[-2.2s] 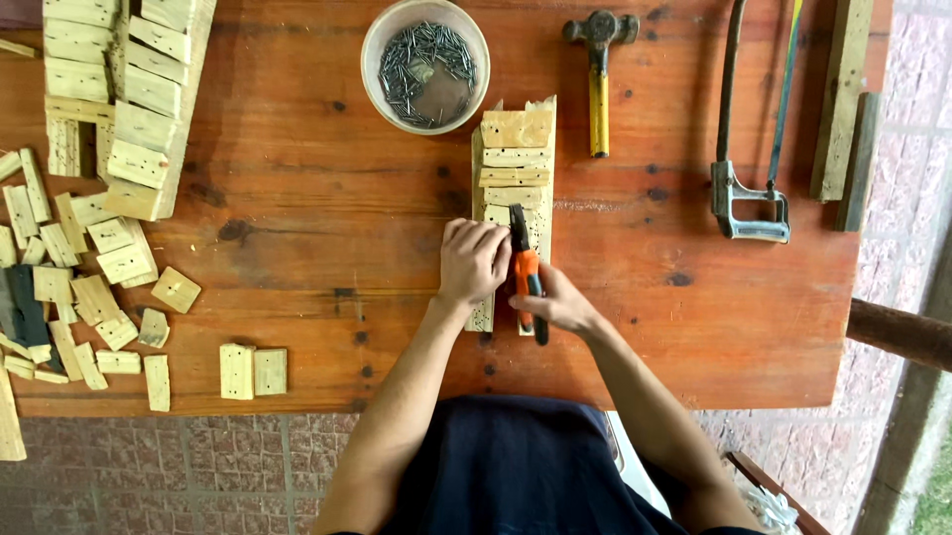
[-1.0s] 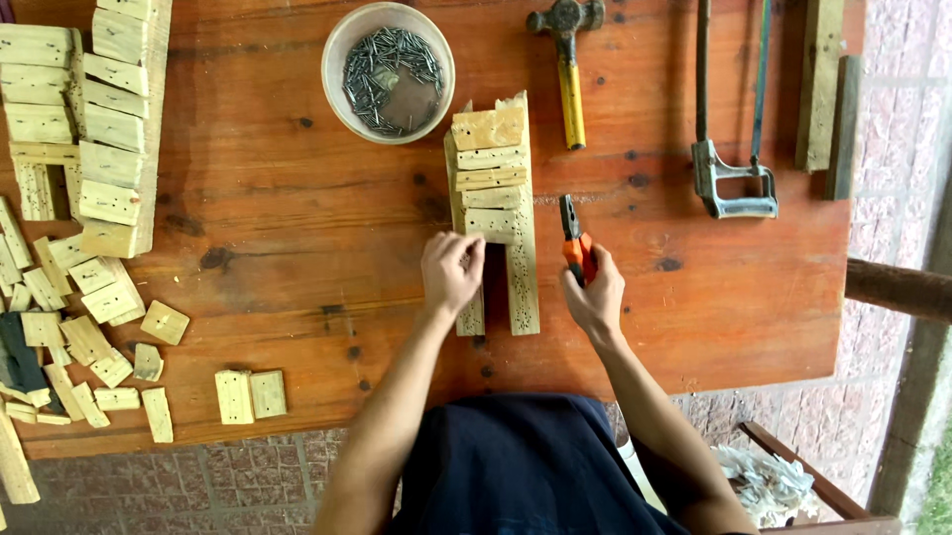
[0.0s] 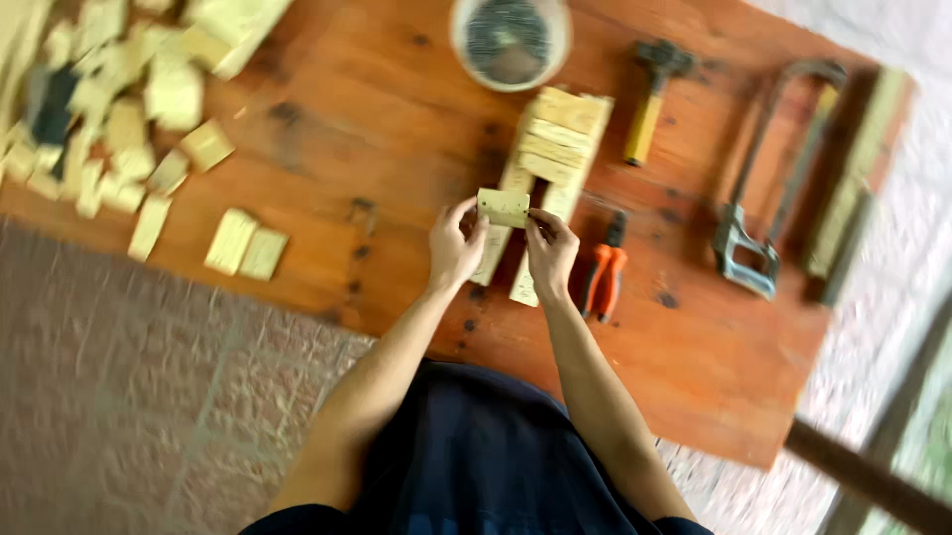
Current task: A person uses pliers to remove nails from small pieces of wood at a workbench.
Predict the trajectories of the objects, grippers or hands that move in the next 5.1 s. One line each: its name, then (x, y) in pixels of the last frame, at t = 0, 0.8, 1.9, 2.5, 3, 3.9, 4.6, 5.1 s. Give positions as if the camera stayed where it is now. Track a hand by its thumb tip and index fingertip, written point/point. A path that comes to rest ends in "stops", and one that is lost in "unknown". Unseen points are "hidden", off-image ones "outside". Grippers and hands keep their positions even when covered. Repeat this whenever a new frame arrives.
orange-handled pliers: (607, 265) (607, 265) (607, 265) (610, 253) (602, 250) (566, 197) stops
wide pale wood block with nail holes: (503, 208) (265, 264) (261, 252) stops
left hand: (484, 219)/(477, 202) (256, 291)/(255, 284) (445, 268)/(447, 265) (583, 276)/(586, 260) (563, 215)/(564, 203) (558, 153)/(546, 109) (553, 157)/(531, 111) unknown
right hand: (529, 223)/(533, 210) (288, 255)/(284, 244) (467, 279)/(468, 268) (585, 279)/(611, 275) (595, 261)/(593, 268) (561, 221)/(575, 214) (563, 211)/(584, 215) (553, 218)/(583, 213)

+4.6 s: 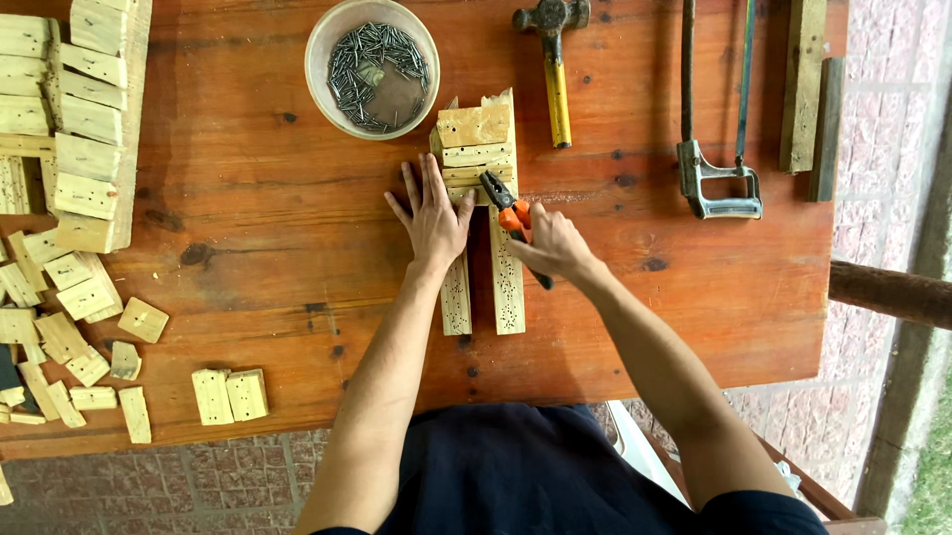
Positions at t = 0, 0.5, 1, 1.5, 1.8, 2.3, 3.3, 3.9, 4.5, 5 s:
orange-handled pliers: (512, 217) (508, 219) (525, 222) (509, 261) (492, 265) (461, 256) (507, 208) (490, 212) stops
right hand: (507, 242)/(531, 232) (501, 254)/(529, 232) (523, 254)/(517, 245) (492, 289)/(491, 268) (474, 296)/(474, 284) (456, 287)/(455, 291) (523, 245)/(516, 206) (502, 235)/(508, 195) (489, 238)/(495, 180) (487, 241)/(494, 185)

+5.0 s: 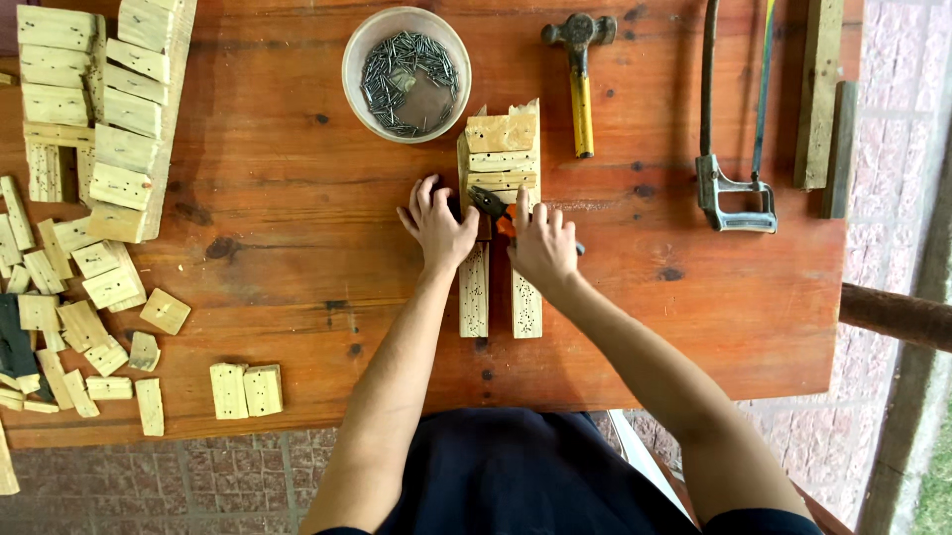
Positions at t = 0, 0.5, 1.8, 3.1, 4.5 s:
orange-handled pliers: (507, 220) (507, 219) (566, 299) (591, 269) (591, 273)
left hand: (471, 215)/(455, 199) (471, 217)/(454, 200) (569, 262)/(566, 262) (468, 213)/(470, 208) (447, 189)/(446, 186)
right hand: (511, 247)/(520, 193) (508, 250)/(520, 198) (570, 322)/(558, 290) (578, 292)/(613, 261) (517, 180)/(519, 170)

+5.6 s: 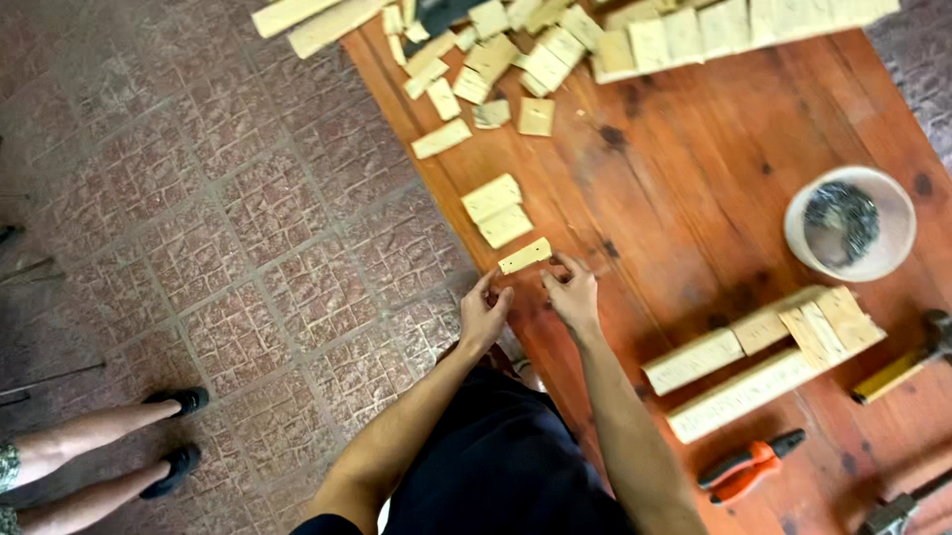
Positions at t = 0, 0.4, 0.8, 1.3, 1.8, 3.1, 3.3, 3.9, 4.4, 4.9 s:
orange-handled pliers: (751, 464) (751, 464) (751, 464) (751, 464) (750, 457) (770, 382) (771, 379) (775, 376) stops
narrow pale wood strip with nail holes: (524, 256) (510, 232) stops
left hand: (507, 290)/(497, 269) (476, 237)/(471, 217) (474, 235)/(471, 216) (623, 343)/(628, 340) (735, 467)/(750, 458) (833, 350)/(845, 303) (827, 347)/(835, 298) (838, 343)/(844, 290) (838, 341)/(850, 293) (836, 336)/(847, 294)
right hand: (542, 272)/(550, 256) (514, 226)/(520, 206) (510, 228)/(524, 205) (637, 372)/(641, 361) (736, 480)/(753, 486) (768, 404)/(787, 404) (771, 401)/(786, 401) (786, 398)/(812, 407) (781, 402)/(846, 389) (791, 397)/(820, 412)

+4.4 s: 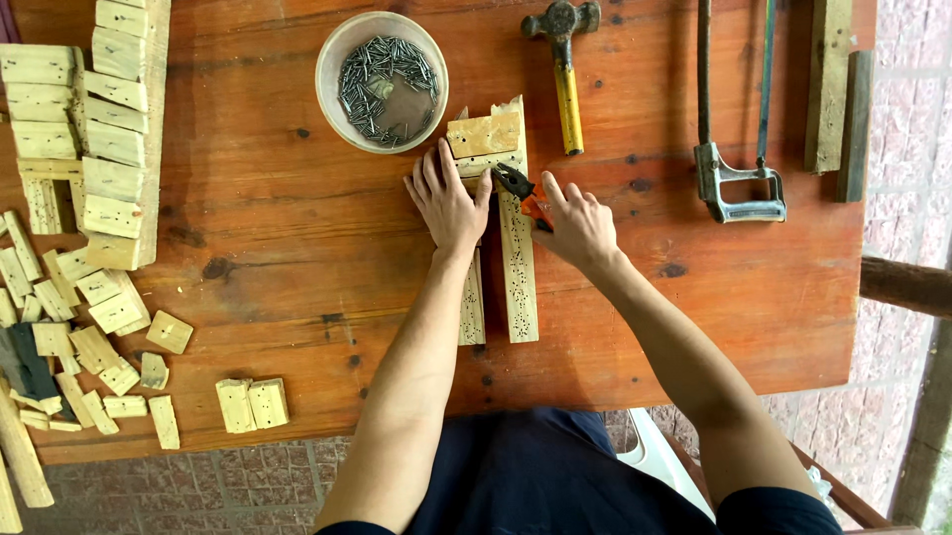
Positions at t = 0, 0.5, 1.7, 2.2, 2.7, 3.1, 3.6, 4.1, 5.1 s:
orange-handled pliers: (531, 201) (533, 201) (534, 202) (555, 222) (568, 314) (585, 327) (613, 340) (595, 286) (599, 295)
left hand: (487, 169)/(440, 139) (483, 167)/(444, 137) (483, 164)/(443, 136) (475, 172)/(435, 143) (567, 284)/(566, 274) (601, 300)/(598, 297) (585, 290)/(586, 291) (559, 305)/(564, 319) (410, 275)/(423, 278)
right hand: (536, 235)/(547, 173) (529, 233)/(558, 208) (529, 235)/(556, 213) (550, 251)/(539, 238) (559, 346)/(551, 323) (567, 352)/(568, 338) (603, 367)/(601, 357) (586, 316)/(617, 287) (459, 308)/(456, 298)

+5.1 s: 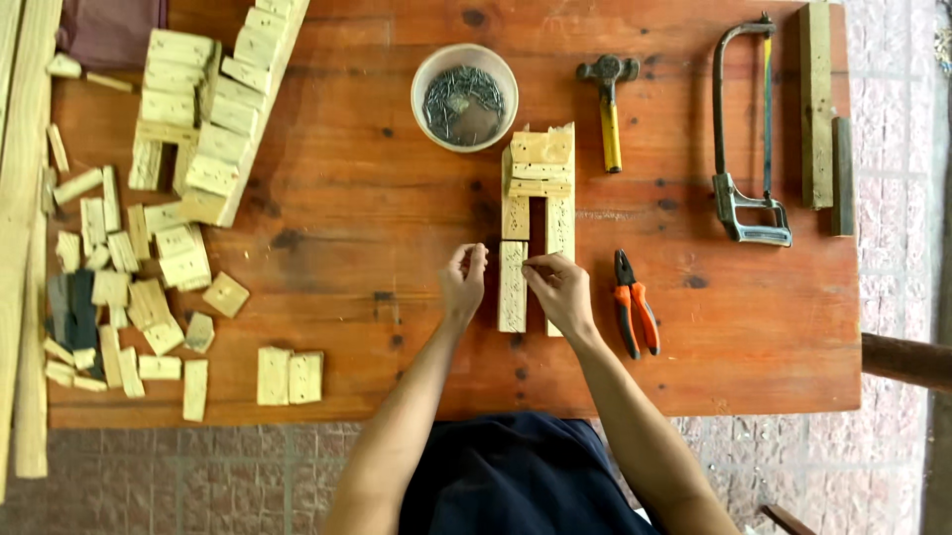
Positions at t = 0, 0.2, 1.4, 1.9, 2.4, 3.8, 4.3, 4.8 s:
orange-handled pliers: (632, 302) (632, 302) (632, 302) (632, 302) (630, 290) (536, 201) stops
left hand: (479, 245)/(487, 253) (488, 213)/(485, 216) (500, 212)/(495, 217) (560, 257)/(558, 251) (613, 315)/(618, 301) (522, 212)/(511, 181) (511, 226)/(511, 198) (516, 214)/(513, 213)
right hand: (525, 270)/(524, 261) (518, 228)/(515, 220) (499, 200)/(496, 198) (607, 313)/(611, 307) (619, 326)/(638, 321) (537, 234)/(549, 228) (525, 234)/(543, 180) (528, 229)/(539, 183)

